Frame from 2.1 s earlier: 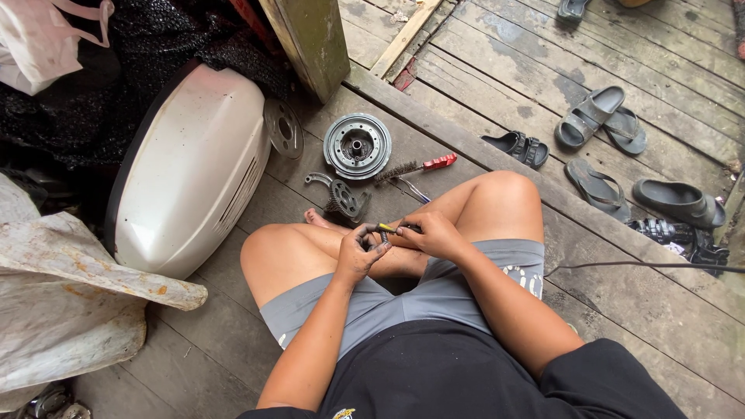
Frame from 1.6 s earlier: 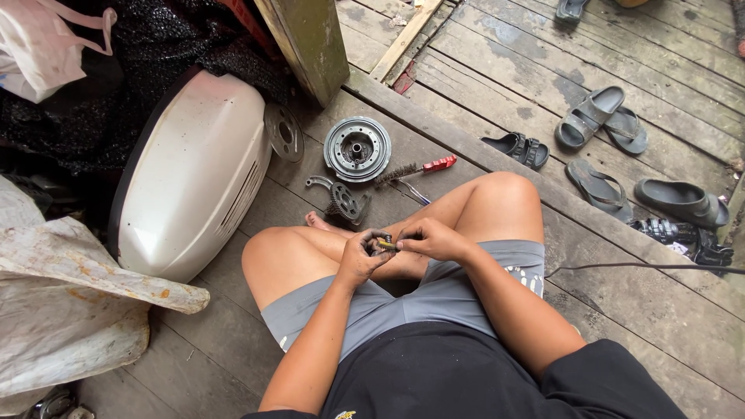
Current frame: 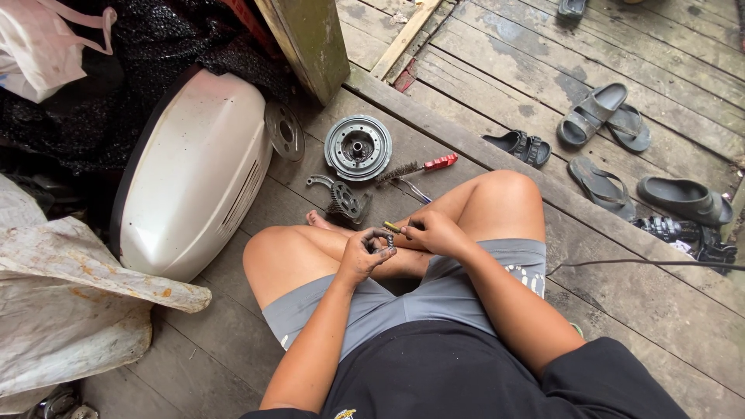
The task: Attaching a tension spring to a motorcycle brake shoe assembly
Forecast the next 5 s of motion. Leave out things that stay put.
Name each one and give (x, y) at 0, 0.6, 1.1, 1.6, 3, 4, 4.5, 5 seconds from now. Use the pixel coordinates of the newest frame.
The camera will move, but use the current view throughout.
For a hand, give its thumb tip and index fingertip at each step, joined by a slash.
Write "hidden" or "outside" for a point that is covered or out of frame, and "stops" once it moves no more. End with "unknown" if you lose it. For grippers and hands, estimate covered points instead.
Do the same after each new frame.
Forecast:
small dark metal part: (380, 242) (381, 241) (365, 236) (367, 236) stops
left hand: (395, 249)/(392, 237) (394, 249)/(389, 232) (382, 237)/(376, 225) (383, 238)/(379, 225) stops
right hand: (401, 229)/(409, 238) (387, 234)/(401, 239) (390, 234)/(397, 244) (391, 233)/(394, 241) (390, 236)/(394, 244) (392, 231)/(396, 240) (388, 232)/(389, 238) (396, 232)/(396, 236)

